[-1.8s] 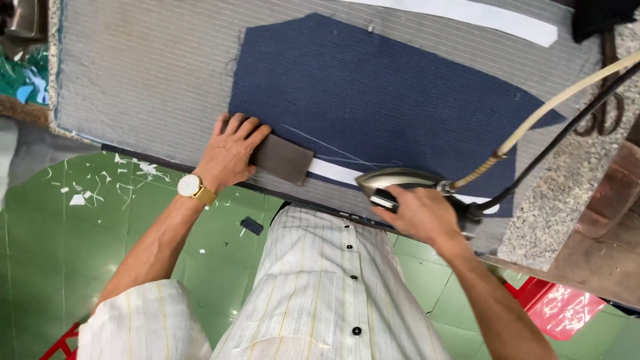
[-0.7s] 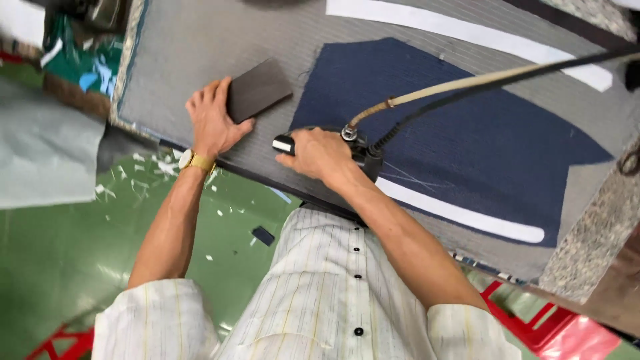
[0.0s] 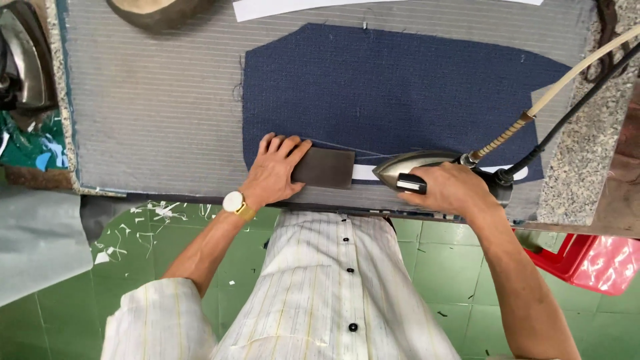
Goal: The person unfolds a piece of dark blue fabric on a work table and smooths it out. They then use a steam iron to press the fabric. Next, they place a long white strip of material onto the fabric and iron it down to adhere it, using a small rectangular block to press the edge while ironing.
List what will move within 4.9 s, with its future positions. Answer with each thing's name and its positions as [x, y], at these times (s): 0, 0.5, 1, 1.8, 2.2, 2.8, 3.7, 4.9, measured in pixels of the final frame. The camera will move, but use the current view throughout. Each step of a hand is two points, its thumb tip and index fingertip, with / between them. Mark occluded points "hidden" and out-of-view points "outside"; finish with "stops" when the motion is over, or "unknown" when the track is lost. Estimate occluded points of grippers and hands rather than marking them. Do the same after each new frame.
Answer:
steam iron: [442, 178] [417, 178] [469, 179] [575, 170] [509, 169] [408, 174] [569, 170] [458, 176]
dark brown rectangular pressing block: [310, 166] [289, 165] [287, 165] [289, 164] [291, 165] [286, 163] stops
left hand: [300, 184]/[310, 144] [280, 186]/[289, 143] [282, 185]/[287, 144] [279, 187]/[285, 143] [281, 189]/[290, 142] [274, 188]/[286, 140] stops
right hand: [402, 195]/[413, 189] [367, 202]/[383, 187] [427, 205]/[431, 194] [542, 189]/[544, 181] [471, 197]/[472, 182] [364, 204]/[372, 190] [532, 198]/[541, 185] [419, 176]/[426, 163]

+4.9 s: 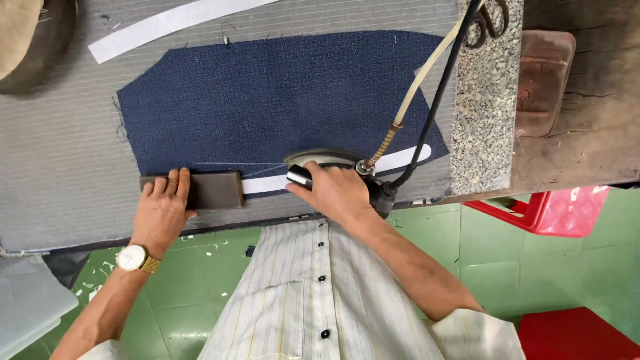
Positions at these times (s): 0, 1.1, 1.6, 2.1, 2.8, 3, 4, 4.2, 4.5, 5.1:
steam iron: [340, 178] [388, 168] [317, 176] [394, 149] [442, 133] [401, 149] [362, 157] [397, 144] [429, 132] [378, 160]
right hand: [296, 188]/[311, 170] [362, 150]/[382, 145] [287, 178]/[315, 168] [372, 140]/[399, 134] [429, 114]/[451, 108] [379, 151]/[398, 134] [325, 155]/[351, 142] [365, 137]/[390, 128] [409, 117]/[435, 108] [346, 165]/[366, 143]

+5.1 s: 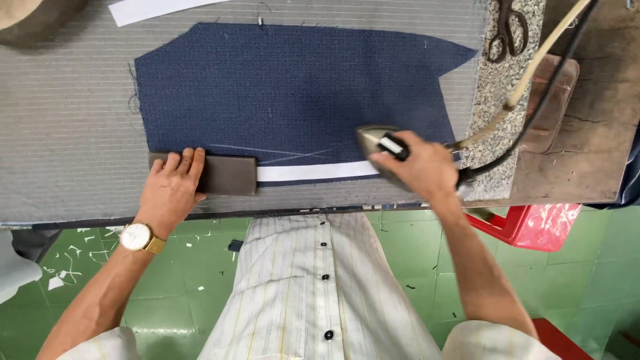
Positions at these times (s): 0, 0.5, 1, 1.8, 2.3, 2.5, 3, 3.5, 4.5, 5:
steam iron: [402, 158] [315, 172] [382, 161] [456, 145] [333, 178] [291, 180] [202, 172] [300, 178] [471, 167] [513, 168]
dark brown rectangular pressing block: [204, 173] [202, 174] [202, 172] [202, 173] [206, 175] [169, 171] [51, 175] [190, 182] [214, 178] [336, 172]
left hand: [200, 196]/[200, 152] [200, 198]/[199, 151] [202, 195]/[198, 148] [199, 196]/[198, 149] [202, 196]/[198, 152] [181, 196]/[152, 155] [93, 191]/[25, 180] [191, 207]/[171, 162] [213, 203]/[205, 157] [332, 198]/[327, 154]
right hand: [370, 159]/[390, 140] [272, 179]/[295, 164] [344, 158]/[366, 146] [424, 142]/[442, 126] [295, 202]/[299, 180] [253, 201]/[256, 178] [160, 202]/[162, 181] [258, 206]/[264, 186] [430, 170]/[436, 159] [478, 169]/[488, 165]

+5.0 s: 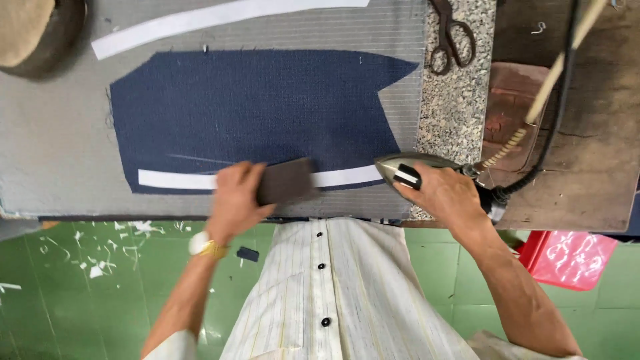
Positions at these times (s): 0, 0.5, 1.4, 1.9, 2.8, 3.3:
steam iron: [438, 185] [498, 186] [529, 116] [524, 112] [534, 112] [527, 114]
dark brown rectangular pressing block: [272, 184] [355, 177] stops
left hand: [269, 210]/[262, 167] [351, 197]/[352, 157] [355, 198]/[352, 155] [355, 197]/[354, 156] [350, 179]/[354, 156] [356, 196]/[351, 151]
right hand: [398, 185]/[416, 182] [478, 167]/[496, 166] [553, 72]/[575, 71] [552, 79]/[582, 61] [563, 69]/[577, 97] [556, 74]/[584, 65]

